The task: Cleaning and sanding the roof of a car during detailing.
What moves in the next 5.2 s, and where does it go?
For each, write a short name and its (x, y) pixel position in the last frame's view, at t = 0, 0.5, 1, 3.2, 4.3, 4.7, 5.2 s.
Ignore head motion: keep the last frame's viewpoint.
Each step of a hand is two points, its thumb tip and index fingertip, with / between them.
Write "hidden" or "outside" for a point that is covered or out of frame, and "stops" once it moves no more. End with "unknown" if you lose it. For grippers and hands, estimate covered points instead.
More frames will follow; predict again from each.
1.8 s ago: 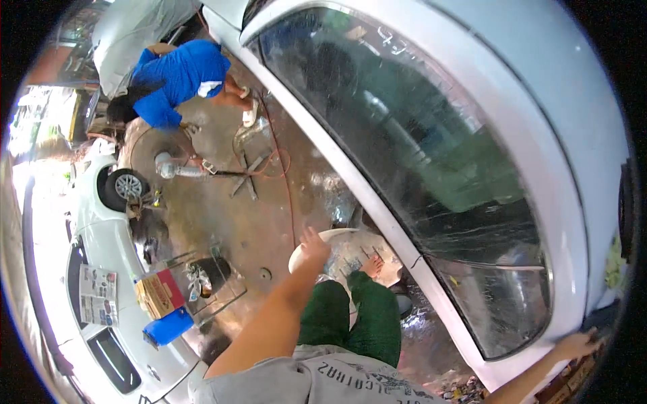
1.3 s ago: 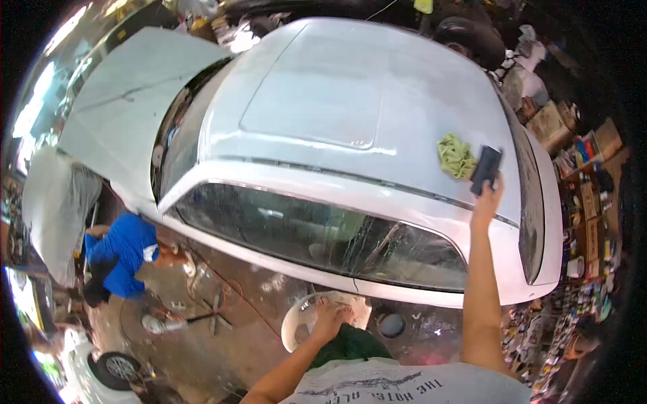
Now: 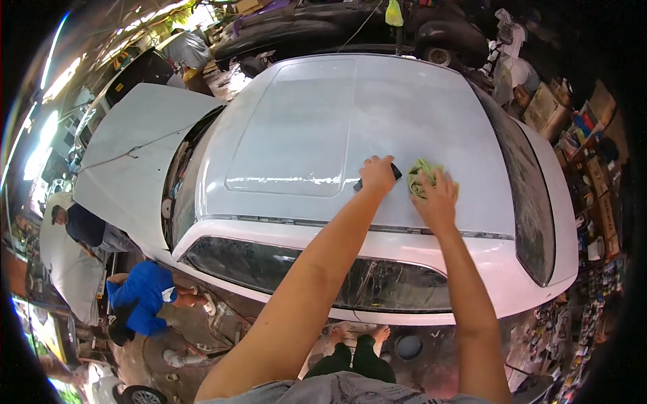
green cloth: (426, 177) (383, 150) (477, 199) stops
black sanding block: (378, 178) (369, 194) (376, 180) (366, 180) (380, 143) (379, 128) (383, 176)
left hand: (387, 172)/(388, 162) (386, 199)/(385, 187) (382, 182)/(379, 170) (367, 172)/(365, 161) (385, 145)/(379, 139) (382, 129)/(375, 124) (390, 173)/(387, 165)
right hand: (410, 200)/(421, 177) (381, 157)/(384, 151) (459, 215)/(477, 200) (460, 226)/(478, 209) (450, 220)/(467, 204) stops

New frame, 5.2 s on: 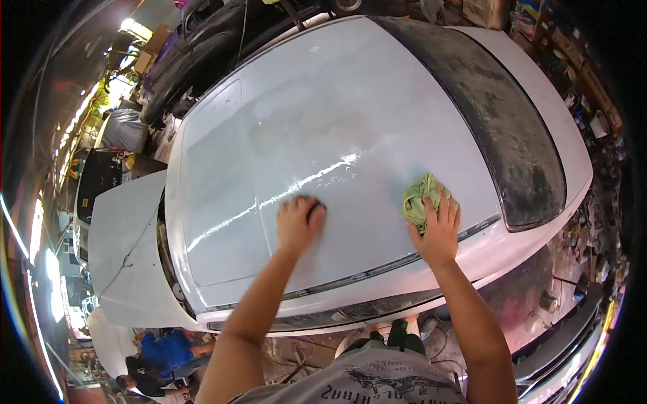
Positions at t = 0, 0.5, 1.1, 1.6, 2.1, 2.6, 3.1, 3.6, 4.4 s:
black sanding block: (313, 210) (320, 213) (333, 201) (321, 190) (282, 155) (250, 135) (248, 149) (265, 197) (277, 136)
left hand: (319, 203)/(313, 194) (322, 206)/(317, 198) (338, 194)/(332, 187) (324, 190)/(317, 182) (287, 157)/(276, 149) (254, 133)/(247, 133) (255, 149)/(249, 147) (274, 193)/(267, 185) (289, 136)/(281, 133)

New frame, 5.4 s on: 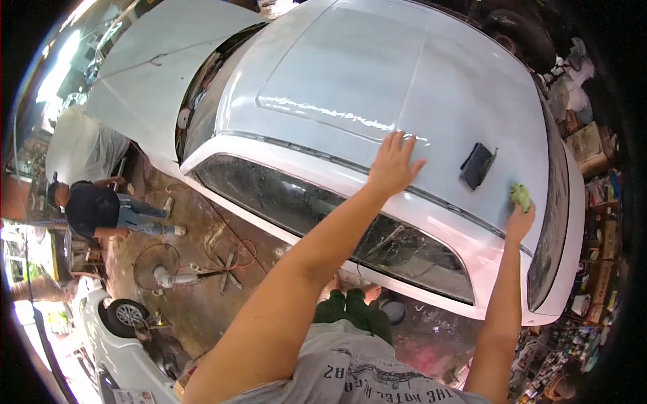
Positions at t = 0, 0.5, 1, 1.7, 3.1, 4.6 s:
green cloth: (521, 196) (404, 123) (397, 124) (478, 115) (343, 125) (348, 126)
black sanding block: (477, 166) (479, 164) (468, 155) (479, 127) (452, 140) (457, 96)
left hand: (422, 161)/(410, 134) (426, 157)/(400, 121) (417, 155)/(388, 117) (471, 124)/(469, 112) (360, 148)/(352, 115) (361, 148)/(353, 118)
right hand: (516, 200)/(526, 194) (476, 151)/(501, 153) (463, 143)/(481, 152) (466, 134)/(467, 122) (460, 149)/(458, 132) (459, 105)/(460, 100)

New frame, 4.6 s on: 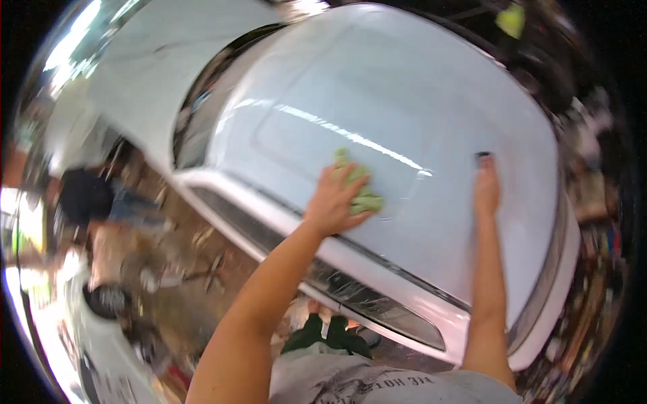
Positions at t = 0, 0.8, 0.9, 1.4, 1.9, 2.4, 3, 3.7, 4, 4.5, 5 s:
black sanding block: (484, 160) (467, 151) (495, 121) (473, 112) (450, 131) (445, 130) (452, 124) (454, 132) (463, 102) (473, 95) (455, 141)
right hand: (484, 170)/(486, 162) (470, 162)/(473, 150) (496, 133)/(498, 125) (471, 124)/(473, 113) (453, 143)/(453, 128) (445, 136)/(449, 121) (452, 133)/(454, 118) (455, 141)/(457, 127) (460, 114)/(463, 103) (472, 106)/(474, 98) (455, 153)/(457, 138)

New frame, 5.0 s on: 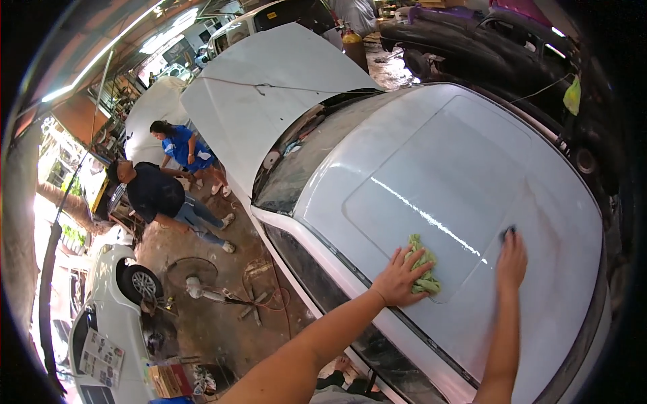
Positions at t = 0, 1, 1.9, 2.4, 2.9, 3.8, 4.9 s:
green cloth: (421, 267) (410, 261) (417, 260) (425, 259) (427, 258) (460, 241) (448, 264)
black sanding block: (508, 235) (505, 287) (492, 308) (528, 332) (526, 335) (544, 304) (545, 304)
left hand: (425, 293)/(431, 262) (412, 285)/(422, 255) (421, 281)/(425, 250) (429, 280)/(434, 251) (434, 279)/(435, 250) (452, 258)/(459, 224) (435, 287)/(448, 254)
right hand: (505, 247)/(510, 233) (510, 296)/(512, 282) (490, 321)/(497, 304) (521, 339)/(532, 328) (519, 339)/(532, 333) (527, 309)/(532, 302) (538, 320)/(547, 305)

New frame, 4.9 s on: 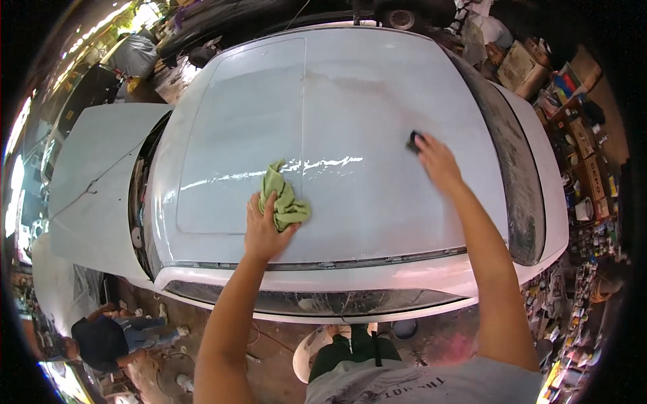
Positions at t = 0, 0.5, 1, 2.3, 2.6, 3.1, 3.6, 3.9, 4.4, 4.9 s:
black sanding block: (416, 142) (404, 156) (397, 161) (430, 136) (414, 141) (418, 103) (401, 134) (394, 125) (404, 93) (425, 104)
right hand: (423, 159)/(420, 141) (410, 166)/(405, 151) (403, 166)/(397, 148) (436, 144)/(433, 130) (421, 152)/(419, 137) (423, 113)/(425, 102) (409, 144)/(408, 128) (404, 139)/(402, 124) (411, 104)/(411, 92) (427, 116)/(426, 103)

